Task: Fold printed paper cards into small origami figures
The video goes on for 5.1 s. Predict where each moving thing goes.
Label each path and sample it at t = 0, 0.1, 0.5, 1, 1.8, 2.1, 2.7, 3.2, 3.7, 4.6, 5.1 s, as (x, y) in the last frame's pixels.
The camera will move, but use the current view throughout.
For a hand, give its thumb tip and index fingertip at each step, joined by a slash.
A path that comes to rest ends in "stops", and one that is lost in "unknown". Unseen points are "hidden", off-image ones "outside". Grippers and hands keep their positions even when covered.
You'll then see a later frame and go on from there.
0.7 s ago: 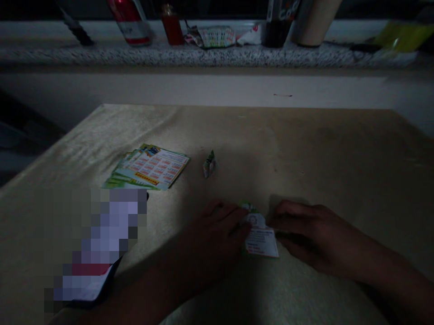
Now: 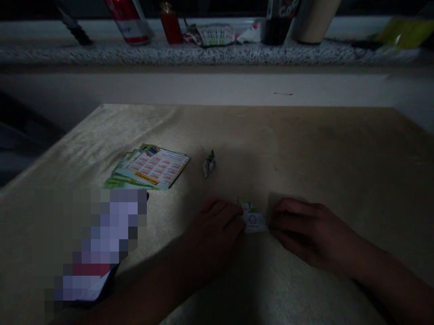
white and green printed paper card: (253, 220) (253, 218) (258, 215) (257, 213) stops
left hand: (243, 231)/(246, 231) (243, 228)/(245, 228) (243, 223)/(240, 220) (243, 219)/(237, 223) (243, 218)/(237, 215) (243, 220)/(251, 217) (243, 220)/(251, 218) (243, 220)/(250, 216) (243, 220)/(250, 217) (247, 222)/(249, 216) (235, 221)/(247, 214)
right hand: (278, 233)/(270, 236) (277, 231)/(270, 236) (272, 223)/(269, 227) (272, 220)/(272, 225) (271, 218)/(274, 226) (271, 218)/(275, 227) (256, 219)/(272, 205) (270, 220)/(282, 206) (275, 221)/(287, 208) (272, 221)/(280, 215) (272, 221)/(280, 214)

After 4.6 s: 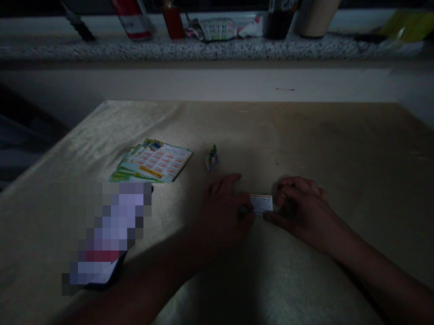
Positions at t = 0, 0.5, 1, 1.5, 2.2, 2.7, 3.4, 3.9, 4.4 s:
white and green printed paper card: (259, 204) (257, 204) (258, 206) (255, 214) (259, 211) (259, 207) stops
left hand: (248, 214)/(250, 208) (237, 213)/(248, 206) (237, 214)/(247, 197) (244, 208)/(251, 211) (253, 231)/(252, 232) (256, 232)/(254, 231) (255, 217)/(254, 217) (249, 211)/(246, 213) (249, 211)/(246, 214)
right hand: (272, 213)/(280, 207) (272, 213)/(280, 207) (269, 213)/(274, 210) (270, 229)/(262, 221) (268, 212)/(263, 211) (271, 213)/(265, 210) stops

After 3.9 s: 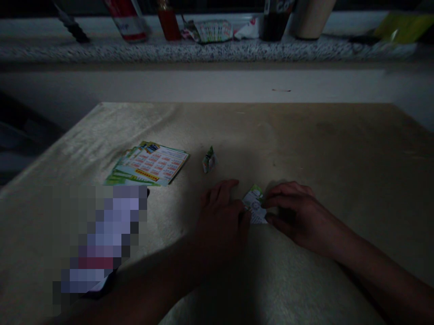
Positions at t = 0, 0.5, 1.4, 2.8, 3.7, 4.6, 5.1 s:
left hand: (247, 213)/(244, 216) (247, 213)/(244, 217) (247, 213)/(244, 217) (248, 213)/(244, 218) (247, 213)/(244, 216) (252, 216)/(256, 210) (262, 218)/(256, 211)
right hand: (272, 215)/(263, 210) (272, 214)/(264, 210) (271, 215)/(263, 212) (269, 216)/(264, 216) (271, 220)/(250, 208) (270, 219)/(245, 207) (272, 220)/(248, 212)

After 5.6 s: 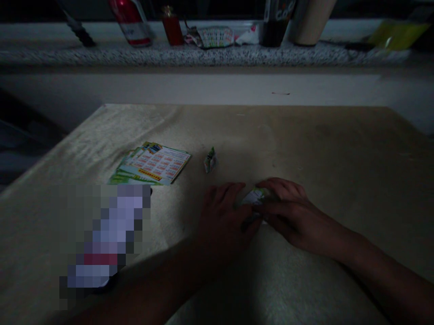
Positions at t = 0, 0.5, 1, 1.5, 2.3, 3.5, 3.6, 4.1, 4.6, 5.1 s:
white and green printed paper card: (255, 201) (255, 204) (255, 201) (254, 204) (253, 208) (254, 204) (254, 202) (249, 196) (256, 213) (253, 215)
left hand: (258, 219)/(254, 212) (243, 219)/(251, 215) (235, 218)/(251, 215) (234, 218)/(251, 214) (239, 224)/(252, 218) (254, 207)/(251, 211) (253, 205)/(250, 210) (222, 188)/(224, 185) (243, 213)/(243, 194) (246, 230)/(249, 213)
right hand: (267, 217)/(250, 211) (268, 218)/(249, 209) (254, 218)/(249, 212) (265, 220)/(251, 209) (265, 215)/(261, 199) (262, 216)/(266, 221) (262, 217)/(267, 223) (269, 216)/(273, 222) (272, 201)/(269, 202) (259, 211)/(255, 206)

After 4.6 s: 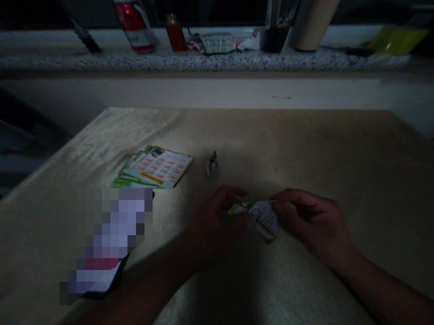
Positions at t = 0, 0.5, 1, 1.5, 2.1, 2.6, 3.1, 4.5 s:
left hand: (245, 217)/(245, 199) (247, 235)/(251, 217) (245, 234)/(246, 223) (246, 230)/(244, 229) (233, 228)/(238, 229) (237, 222)/(234, 222) (246, 230)/(235, 223) (250, 214)/(249, 208)
right hand: (274, 206)/(271, 207) (261, 215)/(256, 210) (263, 234)/(257, 228) (264, 229)/(253, 226) (268, 234)/(260, 227) (269, 223)/(269, 225) (269, 220)/(269, 223) (260, 214)/(254, 213)

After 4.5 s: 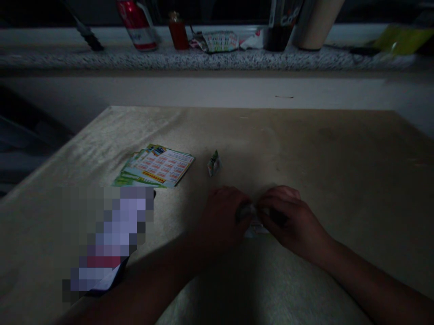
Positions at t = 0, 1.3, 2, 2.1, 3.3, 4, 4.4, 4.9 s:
white and green printed paper card: (254, 221) (265, 214) (268, 215) (268, 215) (255, 220) stops
left hand: (251, 214)/(250, 207) (248, 220)/(257, 222) (257, 217)/(258, 217) (257, 218)/(258, 217) (251, 236)/(256, 215) (250, 235)/(249, 226) (246, 228)/(245, 228) (246, 222)/(243, 222)
right hand: (262, 214)/(256, 213) (283, 199)/(282, 204) (267, 214)/(265, 212) (267, 215)/(265, 214) (260, 211)/(255, 200) (269, 235)/(262, 225) (271, 237)/(265, 226) (271, 225)/(269, 228)

